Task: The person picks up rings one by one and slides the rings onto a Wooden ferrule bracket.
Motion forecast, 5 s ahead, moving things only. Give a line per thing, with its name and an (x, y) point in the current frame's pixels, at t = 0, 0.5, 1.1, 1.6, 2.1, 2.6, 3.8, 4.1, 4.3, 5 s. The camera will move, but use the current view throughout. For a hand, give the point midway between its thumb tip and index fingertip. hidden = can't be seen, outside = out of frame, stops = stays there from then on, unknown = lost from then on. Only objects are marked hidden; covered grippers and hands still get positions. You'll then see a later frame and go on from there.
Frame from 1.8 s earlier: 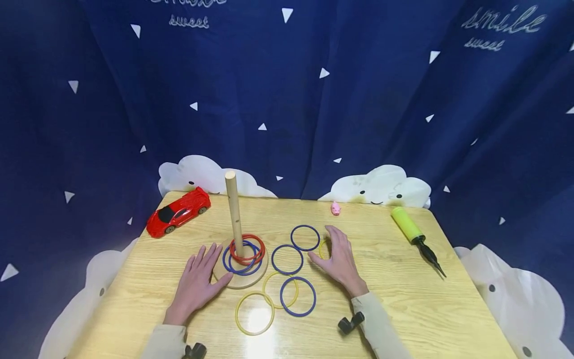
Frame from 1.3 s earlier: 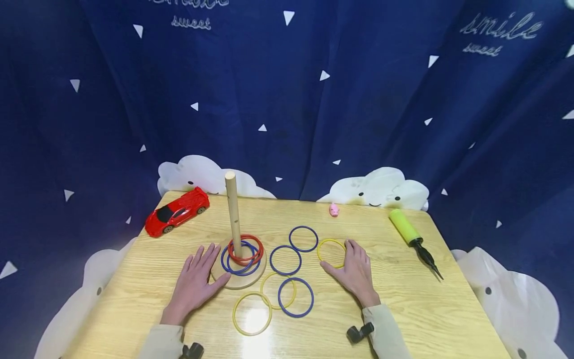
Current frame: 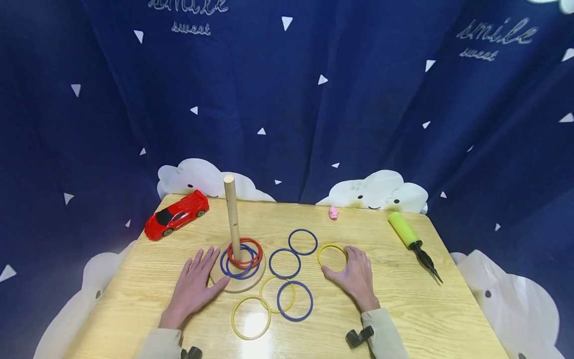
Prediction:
yellow plastic ring: (333, 257) (327, 258) (314, 247) (297, 227) (278, 195) (251, 181) (241, 251) (245, 259) stops
right hand: (336, 259) (331, 259) (316, 247) (299, 227) (282, 197) (255, 183) (244, 251) (249, 257) (253, 260) (290, 291)

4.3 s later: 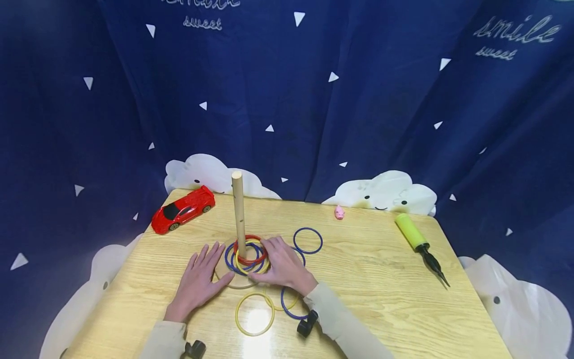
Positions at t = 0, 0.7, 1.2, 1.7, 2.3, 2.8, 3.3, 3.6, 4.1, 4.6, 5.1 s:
blue plastic ring: (299, 300) (299, 300) (300, 298) (301, 299) (304, 281) (306, 235) (294, 196) (278, 181) (250, 185) (243, 219) (245, 247)
right hand: (258, 257) (294, 289) (303, 300) (304, 300) (306, 282) (309, 236) (298, 198) (284, 184) (256, 187) (248, 221) (248, 247)

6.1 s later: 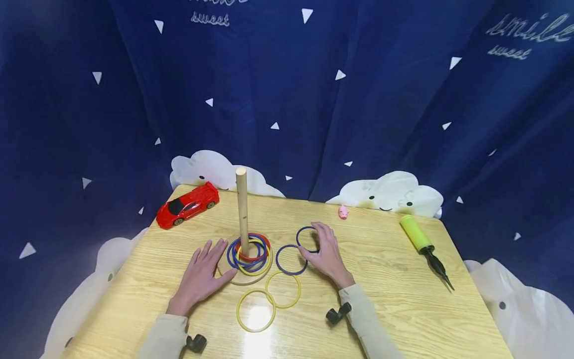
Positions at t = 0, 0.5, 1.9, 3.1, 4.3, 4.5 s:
blue plastic ring: (310, 239) (311, 239) (313, 239) (296, 180) (248, 209) (249, 224)
right hand: (307, 236) (316, 240) (316, 240) (299, 182) (253, 210) (253, 225)

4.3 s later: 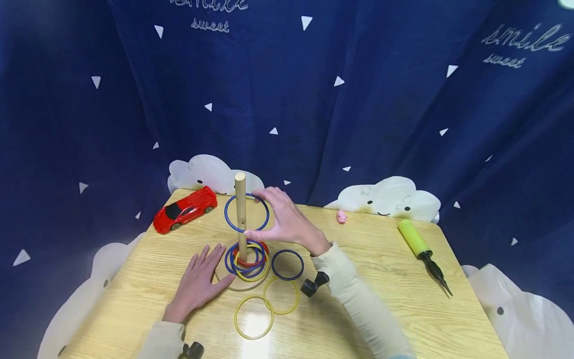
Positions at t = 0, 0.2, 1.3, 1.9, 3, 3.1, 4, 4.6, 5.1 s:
blue plastic ring: (247, 213) (247, 228) (247, 254) (247, 254) hidden hidden hidden hidden hidden
blue plastic ring: (287, 264) (287, 264) (287, 264) (287, 264) (299, 260) (300, 260) (308, 245) (297, 208) (292, 189)
right hand: (252, 214) (252, 229) (269, 252) (288, 258) (299, 260) (302, 260) (308, 246) (297, 209) (291, 190)

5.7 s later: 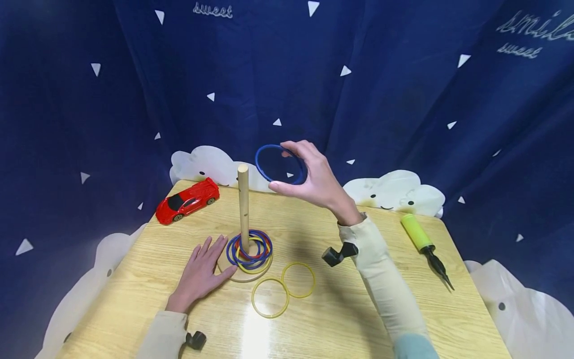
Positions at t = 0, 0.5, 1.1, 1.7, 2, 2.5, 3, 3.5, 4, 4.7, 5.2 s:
blue plastic ring: (281, 166) (251, 181) (249, 219) (251, 242) (252, 244) (252, 245) (252, 245) hidden hidden hidden hidden
yellow plastic ring: (299, 280) (299, 280) (299, 280) (299, 280) (299, 280) (299, 280) (299, 280) (303, 280) (307, 275) (306, 255) (303, 216)
right hand: (278, 167) (252, 182) (250, 220) (255, 240) (260, 242) (282, 251) (301, 268) (303, 277) (308, 272) (308, 253) (306, 216)

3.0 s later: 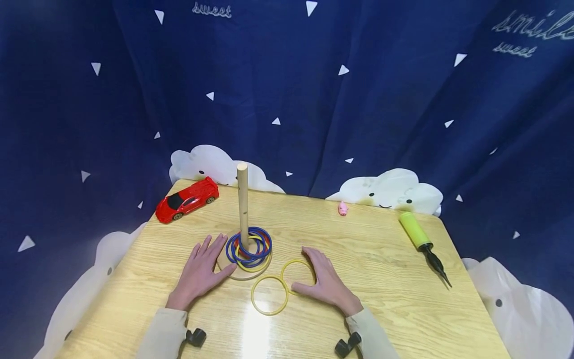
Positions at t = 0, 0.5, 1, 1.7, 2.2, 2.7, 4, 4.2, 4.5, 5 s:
yellow plastic ring: (298, 277) (300, 275) (305, 270) (305, 251) (302, 213) (287, 177) (248, 219) (248, 229) (246, 238) (243, 240)
right hand: (300, 266) (302, 275) (307, 270) (307, 251) (304, 214) (291, 177) (252, 220) (251, 229) (249, 238) (253, 238)

